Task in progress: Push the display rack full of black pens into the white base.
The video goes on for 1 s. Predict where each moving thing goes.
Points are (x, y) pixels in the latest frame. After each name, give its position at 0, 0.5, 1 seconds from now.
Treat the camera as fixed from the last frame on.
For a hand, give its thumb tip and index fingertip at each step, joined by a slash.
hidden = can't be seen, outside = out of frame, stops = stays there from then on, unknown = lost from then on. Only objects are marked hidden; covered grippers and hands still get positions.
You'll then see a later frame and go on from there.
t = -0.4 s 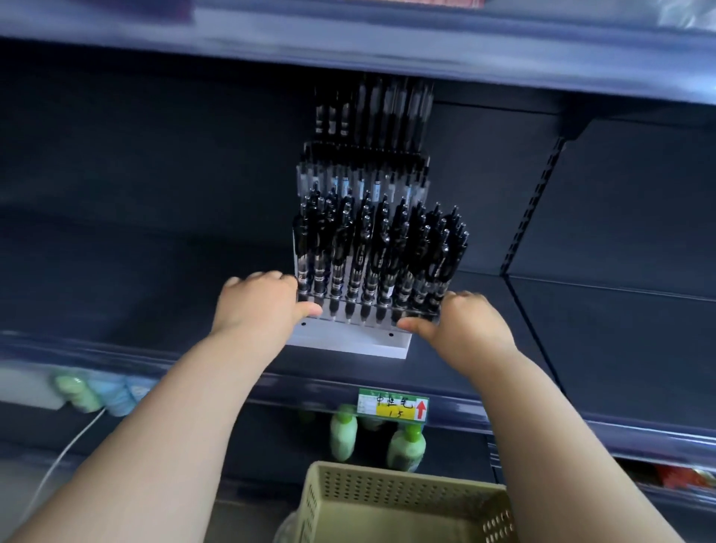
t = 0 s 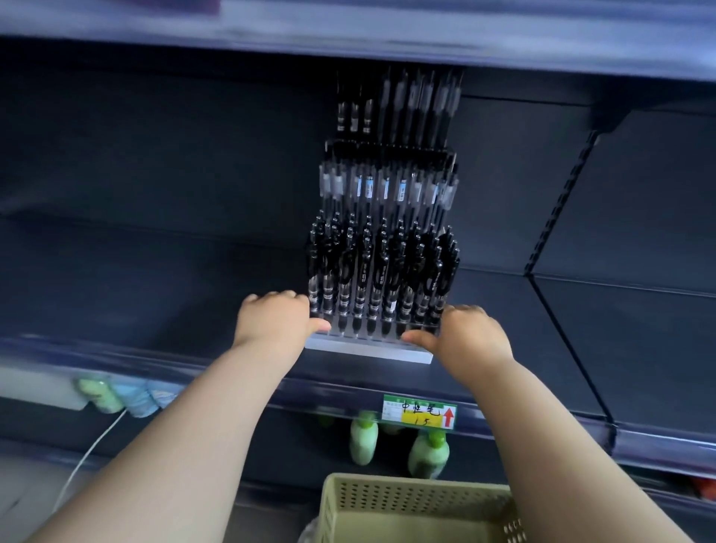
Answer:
left hand: (329, 314)/(296, 302) (329, 322)/(297, 324) (329, 321)/(307, 299)
right hand: (399, 332)/(451, 339) (398, 331)/(438, 293) (402, 333)/(433, 302)

